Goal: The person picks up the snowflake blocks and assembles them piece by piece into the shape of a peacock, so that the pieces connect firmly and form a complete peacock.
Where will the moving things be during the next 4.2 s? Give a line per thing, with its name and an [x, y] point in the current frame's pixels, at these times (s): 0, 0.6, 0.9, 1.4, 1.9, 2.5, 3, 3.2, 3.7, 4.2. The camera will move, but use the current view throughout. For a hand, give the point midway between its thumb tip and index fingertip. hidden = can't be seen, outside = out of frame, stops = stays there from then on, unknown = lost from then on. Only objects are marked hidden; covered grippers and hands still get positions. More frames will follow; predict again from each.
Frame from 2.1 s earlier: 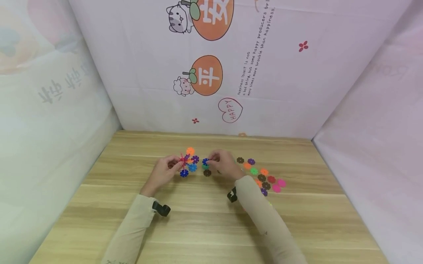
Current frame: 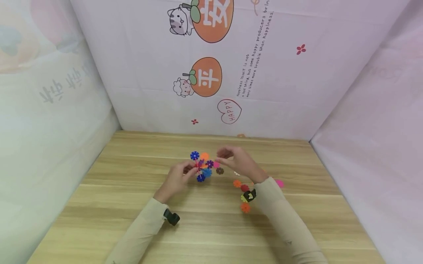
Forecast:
multicolored snowflake block assembly: [203, 167] [192, 158] [191, 158] [190, 156] [190, 155] [192, 156] [194, 158] [194, 160] [192, 159] [186, 155]
dark blue snowflake block: [194, 155] [179, 153] [178, 152] [177, 152] [177, 151] [179, 152] [181, 155] [182, 157] [178, 159] [173, 152]
brown snowflake block: [206, 174] [206, 174] [206, 173] [207, 172] [211, 164] [210, 167] [209, 168] [209, 170] [209, 170] [201, 167]
left hand: [202, 170] [194, 163] [193, 162] [193, 161] [193, 159] [196, 160] [203, 165] [206, 168] [206, 169] [199, 166]
right hand: [220, 159] [215, 175] [211, 176] [213, 172] [217, 167] [215, 168] [214, 171] [213, 172] [213, 171] [214, 164]

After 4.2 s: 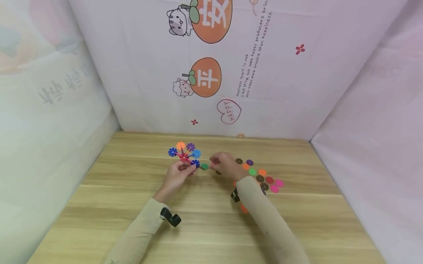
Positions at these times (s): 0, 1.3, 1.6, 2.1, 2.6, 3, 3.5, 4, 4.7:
multicolored snowflake block assembly: [186, 155] [188, 156] [191, 156] [192, 157] [194, 160] [193, 162] [186, 164] stops
dark blue snowflake block: [172, 153] [176, 151] [178, 152] [180, 152] [182, 154] [183, 157] [175, 155] stops
brown snowflake block: [200, 167] [204, 169] [206, 170] [207, 172] [207, 175] [206, 177] [195, 181] stops
green snowflake block: [205, 166] [213, 161] [210, 164] [208, 165] [209, 170] [207, 172] [198, 175] stops
left hand: [199, 166] [201, 167] [203, 168] [204, 169] [205, 173] [204, 164] [198, 163] stops
right hand: [213, 164] [220, 163] [217, 165] [214, 167] [213, 169] [212, 172] [220, 166] [221, 172] [220, 166]

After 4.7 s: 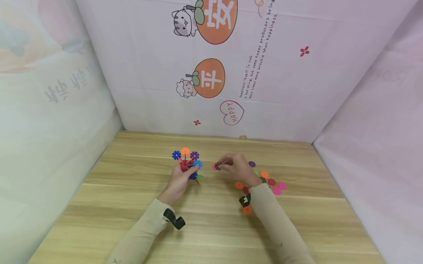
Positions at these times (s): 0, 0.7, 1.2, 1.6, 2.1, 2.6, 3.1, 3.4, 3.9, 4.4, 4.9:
brown snowflake block: [217, 166] [208, 164] [208, 167] [208, 168] [207, 168] [203, 165] stops
pink snowflake block: [215, 167] [215, 167] [215, 167] [215, 167] [215, 167] [215, 167] [215, 167] [217, 169] [214, 170] [205, 170] [203, 168]
right hand: [223, 167] [213, 166] [211, 167] [210, 167] [209, 167] [222, 160] [218, 167] [220, 170] [217, 172] [210, 171] [207, 170]

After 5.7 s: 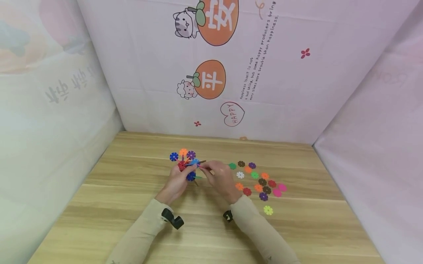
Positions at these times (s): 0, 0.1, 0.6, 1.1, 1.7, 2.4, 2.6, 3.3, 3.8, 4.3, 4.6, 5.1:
multicolored snowflake block assembly: [186, 165] [186, 165] [187, 165] [189, 165] [193, 167] [196, 170] [196, 171] [198, 172] [197, 173] [193, 173] stops
dark blue snowflake block: [174, 157] [174, 157] [174, 156] [176, 157] [180, 157] [184, 158] [185, 159] [187, 158] [185, 160] [181, 161] [181, 160] [183, 162]
brown snowflake block: [196, 183] [197, 182] [196, 182] [197, 184] [199, 186] [201, 189] [201, 190] [200, 191] stops
green snowflake block: [198, 177] [199, 177] [199, 177] [200, 179] [203, 181] [205, 184] [205, 185] [204, 187] stops
brown snowflake block: [203, 161] [203, 161] [204, 164] [206, 166] [210, 169] [212, 172] [213, 172] [214, 175] [212, 179] [207, 178] [207, 178] [209, 181]
pink snowflake block: [200, 166] [200, 166] [201, 168] [202, 171] [205, 173] hidden hidden [209, 178] [208, 183] stops
orange snowflake block: [240, 187] [240, 187] [240, 187] [239, 187] [233, 173] [214, 163] [212, 165] [212, 168] [211, 173] [207, 172] [207, 172] [209, 176]
red snowflake block: [247, 191] [247, 191] [247, 191] [247, 191] [247, 191] [247, 191] [247, 191] [247, 191] [247, 191] [247, 191] [248, 191] [241, 178]
left hand: [200, 165] [200, 165] [200, 165] [202, 166] [206, 168] [208, 169] [209, 169] [212, 171] [206, 164] [200, 163] [200, 163] [203, 166]
right hand: [205, 168] [204, 168] [238, 175] [246, 190] [237, 173] [217, 163] [216, 164] [216, 169] [217, 173] [249, 186] [250, 194] [245, 180]

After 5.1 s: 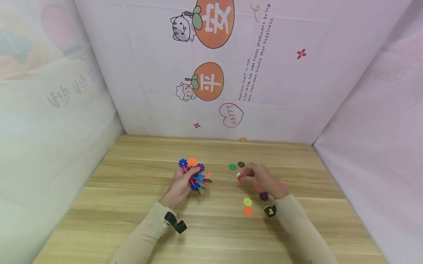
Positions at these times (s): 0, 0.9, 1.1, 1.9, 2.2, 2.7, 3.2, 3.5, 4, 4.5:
red snowflake block: [241, 177] [211, 164] [210, 166] [208, 167] [206, 166] stops
brown snowflake block: [241, 164] [241, 164] [241, 164] [241, 164] [241, 164] [241, 165] [232, 167] [221, 168] [208, 170] [204, 169]
right hand: [244, 180] [216, 165] [213, 167] [222, 165] [241, 162] [245, 167] [237, 167] [226, 168] [213, 170] [209, 170]

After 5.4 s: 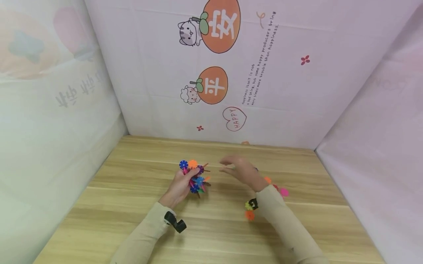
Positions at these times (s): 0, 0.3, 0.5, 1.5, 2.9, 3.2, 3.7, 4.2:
multicolored snowflake block assembly: [194, 178] [195, 179] [195, 179] [198, 181] [201, 184] stops
dark blue snowflake block: [184, 165] [185, 166] [185, 166] [188, 167] [193, 168] stops
orange snowflake block: [208, 179] [208, 180] [209, 181] [210, 183] [212, 189] stops
red snowflake block: [206, 165] [206, 166] [207, 167] [210, 170] [214, 177] [213, 176] [215, 178] [214, 180]
white snowflake block: [242, 179] [242, 179] [242, 179] [237, 171] [209, 171] [209, 172] [210, 173] [210, 175]
left hand: [204, 168] [204, 170] [205, 170] [208, 172] [212, 174] [211, 174] [205, 168] [204, 170]
right hand: [224, 168] [241, 171] [247, 176] [243, 171] [214, 171] [213, 172] [217, 173] [249, 167]

